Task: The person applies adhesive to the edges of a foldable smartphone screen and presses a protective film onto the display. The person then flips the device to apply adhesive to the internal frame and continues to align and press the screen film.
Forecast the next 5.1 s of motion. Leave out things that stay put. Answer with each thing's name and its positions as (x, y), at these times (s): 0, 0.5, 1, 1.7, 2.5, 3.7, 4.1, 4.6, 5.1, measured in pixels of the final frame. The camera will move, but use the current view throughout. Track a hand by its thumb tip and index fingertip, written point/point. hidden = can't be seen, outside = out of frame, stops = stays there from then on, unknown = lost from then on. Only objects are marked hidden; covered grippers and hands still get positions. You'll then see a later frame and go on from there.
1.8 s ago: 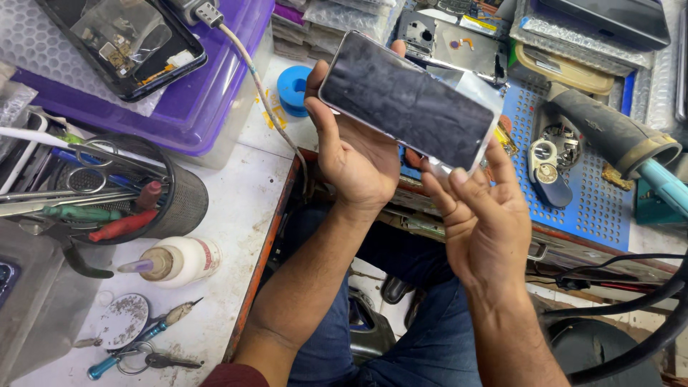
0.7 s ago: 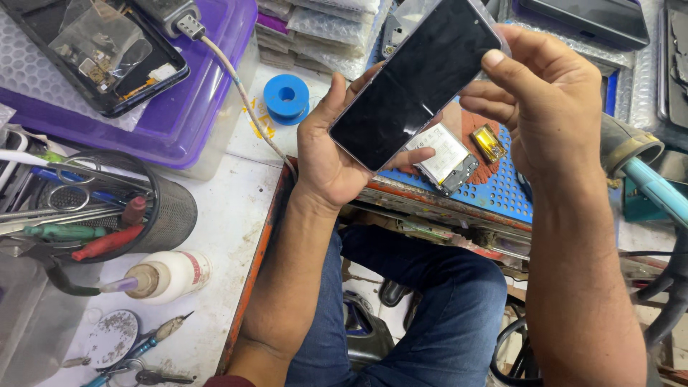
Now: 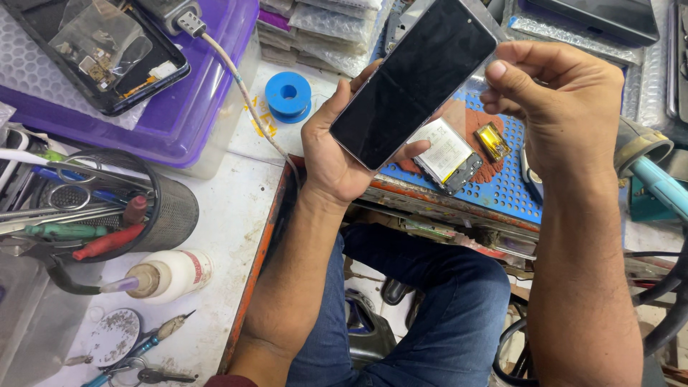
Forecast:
clear plastic film: (487, 52) (486, 57) (488, 55) (495, 60) (490, 59) (498, 43) (484, 58) (487, 58) (488, 54)
right hand: (494, 66)/(500, 55) (496, 64)/(501, 52) (497, 62)/(499, 61) (488, 79)/(486, 80) (483, 76)/(482, 79) (489, 56)/(484, 66) (478, 71)/(475, 79) (479, 87)/(478, 91) (482, 74)/(480, 81)

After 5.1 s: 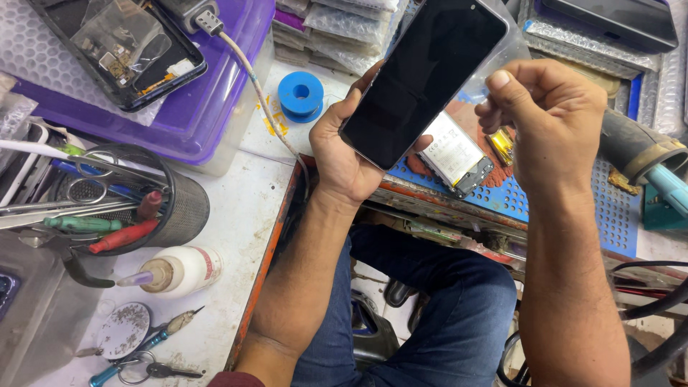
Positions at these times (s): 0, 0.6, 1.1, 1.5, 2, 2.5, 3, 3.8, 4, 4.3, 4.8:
black-screen smartphone: (425, 78) (425, 81) (420, 78) (413, 66) (412, 76) (409, 73) (414, 74) stops
clear plastic film: (503, 58) (504, 54) (498, 57) (484, 61) (486, 60) (482, 56) (486, 59) stops
white squeeze bottle with purple nozzle: (181, 270) (181, 270) (181, 270) (181, 270) (196, 283) hidden hidden hidden hidden hidden hidden
left hand: (350, 94)/(385, 64) (351, 96)/(386, 66) (345, 96)/(382, 64) (340, 96)/(371, 65) (343, 97)/(375, 68) (344, 91)/(376, 58) (348, 91)/(380, 62) stops
right hand: (496, 77)/(494, 85) (491, 73)/(487, 83) (490, 75)/(488, 74) (325, 232)/(361, 143) (187, 312)/(186, 237) unknown

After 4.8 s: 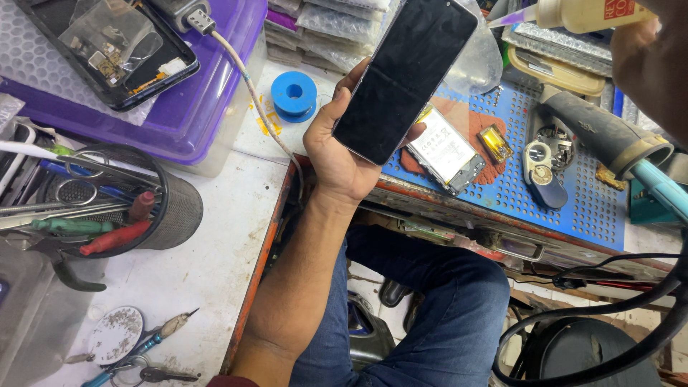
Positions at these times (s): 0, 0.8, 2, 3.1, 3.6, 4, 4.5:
black-screen smartphone: (405, 75) (410, 77) (400, 74) (402, 74) (402, 76) (409, 74) (419, 68)
clear plastic film: (475, 62) (482, 63) (471, 55) (475, 57) (478, 60) (481, 64) (490, 42)
white squeeze bottle with purple nozzle: hidden (293, 233) (173, 283) stops
phone chassis with white battery: (444, 151) (444, 151) (444, 151) (442, 145) (581, 5) hidden hidden

